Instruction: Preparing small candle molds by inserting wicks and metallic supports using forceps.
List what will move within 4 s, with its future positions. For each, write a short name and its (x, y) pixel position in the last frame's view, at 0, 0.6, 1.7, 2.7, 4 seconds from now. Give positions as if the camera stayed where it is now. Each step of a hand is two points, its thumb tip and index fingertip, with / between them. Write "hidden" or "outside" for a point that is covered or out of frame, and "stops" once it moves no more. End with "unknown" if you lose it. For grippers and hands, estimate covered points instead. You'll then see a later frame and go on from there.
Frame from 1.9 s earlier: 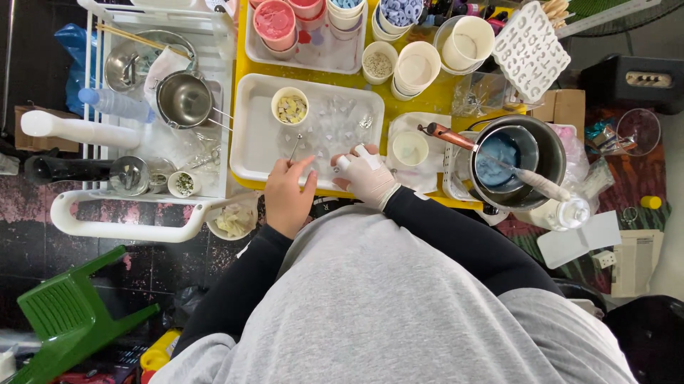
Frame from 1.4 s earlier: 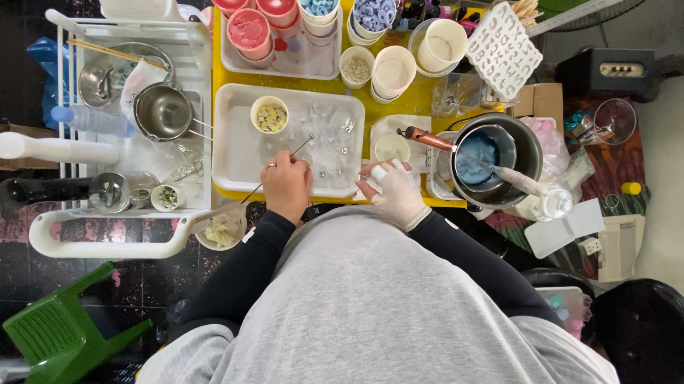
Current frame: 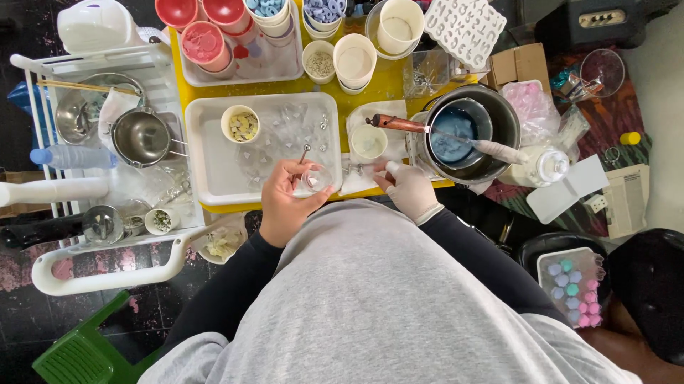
ball-tipped metal rod tool: (300, 160) (304, 157) (337, 160) (334, 158) (352, 166)
small clear candle mold: (312, 180) (309, 182) (338, 183) (336, 185) (351, 196)
wick with metal support tab: hidden (373, 176) (363, 194) (363, 187) (359, 198)
left hand: (329, 192)/(309, 170) (332, 190)/(314, 167) (352, 196)/(337, 167) (356, 191)/(336, 169) (361, 219)/(358, 179)
right hand: (378, 180)/(380, 173) (369, 178)/(373, 176) (373, 200)/(375, 192) (372, 195)/(370, 186) (373, 213)/(373, 205)

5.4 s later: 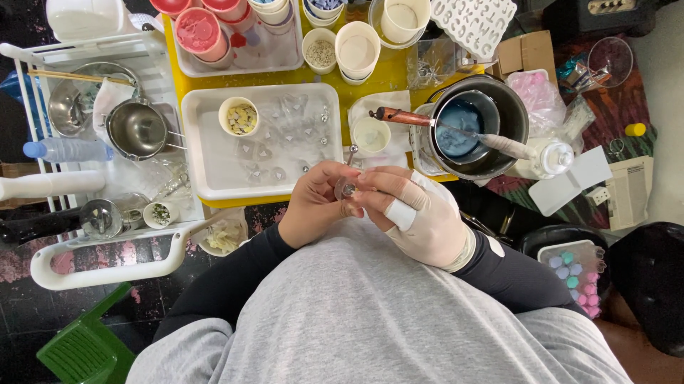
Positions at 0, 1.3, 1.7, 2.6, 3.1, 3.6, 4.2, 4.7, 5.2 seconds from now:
ball-tipped metal rod tool: (349, 160) (351, 163) (343, 174) (348, 175) (338, 160) (345, 161) (330, 158) (210, 161) (210, 161)
left hand: (358, 208)/(357, 174) (362, 200)/(358, 172) (358, 207)/(353, 181) (354, 209)/(354, 181) (352, 197)/(340, 173) (356, 198)/(348, 174) (353, 196)/(341, 169) (299, 181)/(278, 153) (273, 185)/(257, 159)
right hand: (366, 204)/(359, 195) (361, 198)/(364, 187) (361, 208)/(356, 197) (358, 206)/(359, 198) (362, 206)/(368, 193) (358, 201)/(356, 192) (343, 213)/(360, 163) (319, 183)/(323, 150) (286, 183)/(278, 165)

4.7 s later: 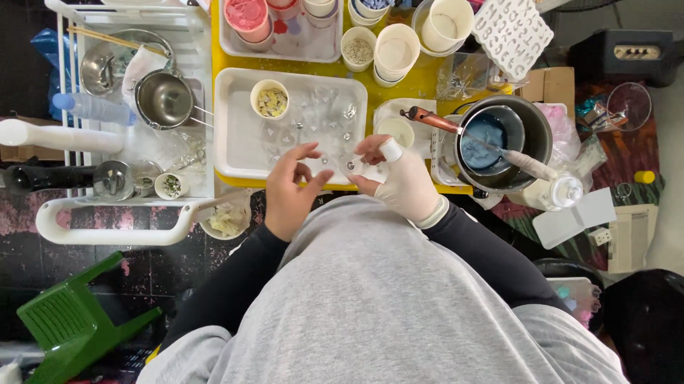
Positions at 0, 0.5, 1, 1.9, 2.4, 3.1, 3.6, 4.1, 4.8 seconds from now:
ball-tipped metal rod tool: (298, 139) (298, 139) (298, 139) (311, 152) (325, 143) (324, 146) (349, 147) (390, 154) (408, 159)
small clear candle mold: hidden hidden hidden (329, 174) (332, 164) (325, 173) (345, 170) (368, 187) (392, 197)
wick with metal support tab: hidden hidden hidden hidden hidden hidden (389, 177) (385, 190) (399, 198)
left hand: (331, 174)/(314, 143) (299, 175)/(287, 148) (277, 166)/(262, 145) (345, 193)/(337, 152) (345, 178)/(343, 150) (334, 183)/(339, 160) (351, 184)/(359, 163) (385, 202)/(384, 187) (398, 219)/(399, 181)
right hand: (352, 178)/(362, 146) (313, 175)/(308, 156) (300, 168)/(298, 152) (348, 179)/(341, 151) (393, 174)/(397, 172) (387, 178)/(392, 175) (397, 178)/(398, 175) (412, 182)/(411, 178) (407, 204)/(411, 198)

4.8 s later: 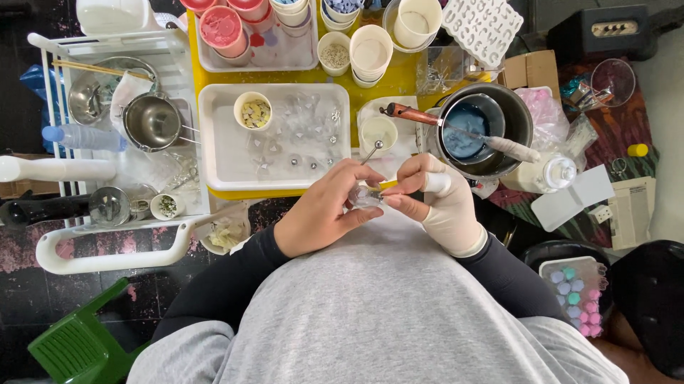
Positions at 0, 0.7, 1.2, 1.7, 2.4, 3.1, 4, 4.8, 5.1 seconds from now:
ball-tipped metal rod tool: (367, 158) (362, 167) (361, 171) (361, 170) (368, 170) (368, 169) (363, 160) stops
wick with metal support tab: (379, 196) (365, 201) (364, 202) (363, 200) (363, 201) (362, 203) (358, 190) stops
left hand: (381, 218)/(378, 180) (374, 216)/(379, 183) (375, 216)/(379, 184) (375, 216)/(378, 185) (372, 217)/(377, 183) (371, 215)/(360, 193) (375, 201)/(365, 177) (370, 205)/(363, 180) (374, 202)/(364, 174)
right hand: (389, 202)/(391, 196) (371, 214)/(375, 208) (370, 217)/(376, 209) (370, 217)/(374, 209) (375, 212)/(370, 201) (379, 221)/(366, 206) (376, 205)/(377, 194) (373, 200)/(372, 196) (372, 205)/(371, 192)

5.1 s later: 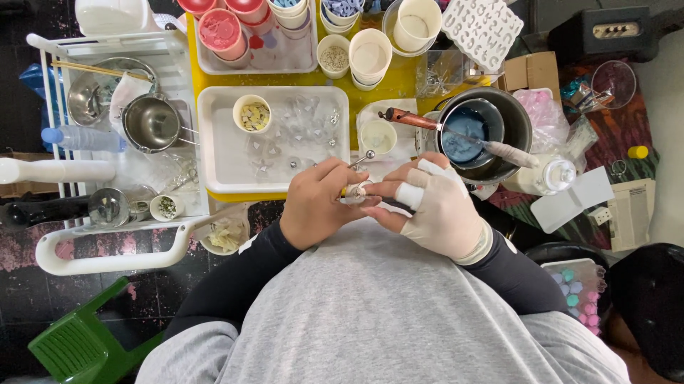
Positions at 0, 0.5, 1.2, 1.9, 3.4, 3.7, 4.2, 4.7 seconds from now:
ball-tipped metal rod tool: (358, 162) (371, 180) (403, 167) (388, 160) (402, 172) (396, 163) stops
small clear candle mold: (354, 193) (366, 210) (273, 179) (283, 172) stops
small clear candle mold: hidden hidden hidden hidden hidden (250, 178) (267, 178) (303, 176)
wick with metal support tab: (354, 193) (366, 211) (272, 179) (283, 173) stops
left hand: (372, 206)/(362, 178) (379, 237)/(380, 191) (284, 187)/(269, 169) (291, 184)/(276, 169) (263, 179)/(235, 165) (266, 186)/(237, 174) (282, 193)/(252, 160) (316, 187)/(308, 159)
right hand: (370, 209)/(369, 196) (361, 190)/(347, 172) (401, 152)/(384, 156) (381, 166)/(374, 168) (376, 189)/(375, 179) (365, 176)/(371, 176) (370, 180)/(375, 178) (379, 184)/(386, 182)

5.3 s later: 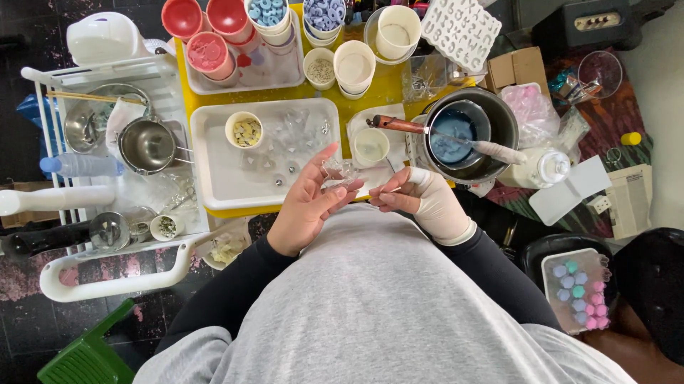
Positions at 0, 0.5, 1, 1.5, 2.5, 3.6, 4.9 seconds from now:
small clear candle mold: (339, 171) (345, 182) (354, 197) (348, 200) (347, 201) (364, 181) (362, 183)
left hand: (342, 190)/(335, 146) (356, 201)/(344, 170) (371, 205)/(380, 194) (371, 202)/(372, 194) (373, 204)/(368, 194) (338, 181)/(352, 143) (350, 196)/(364, 160)
right hand: (386, 198)/(386, 191) (391, 207)/(390, 200) (376, 213)/(388, 205) (382, 205)/(392, 199) (383, 197)/(384, 194) (383, 203)/(392, 195) (367, 198)/(375, 196)

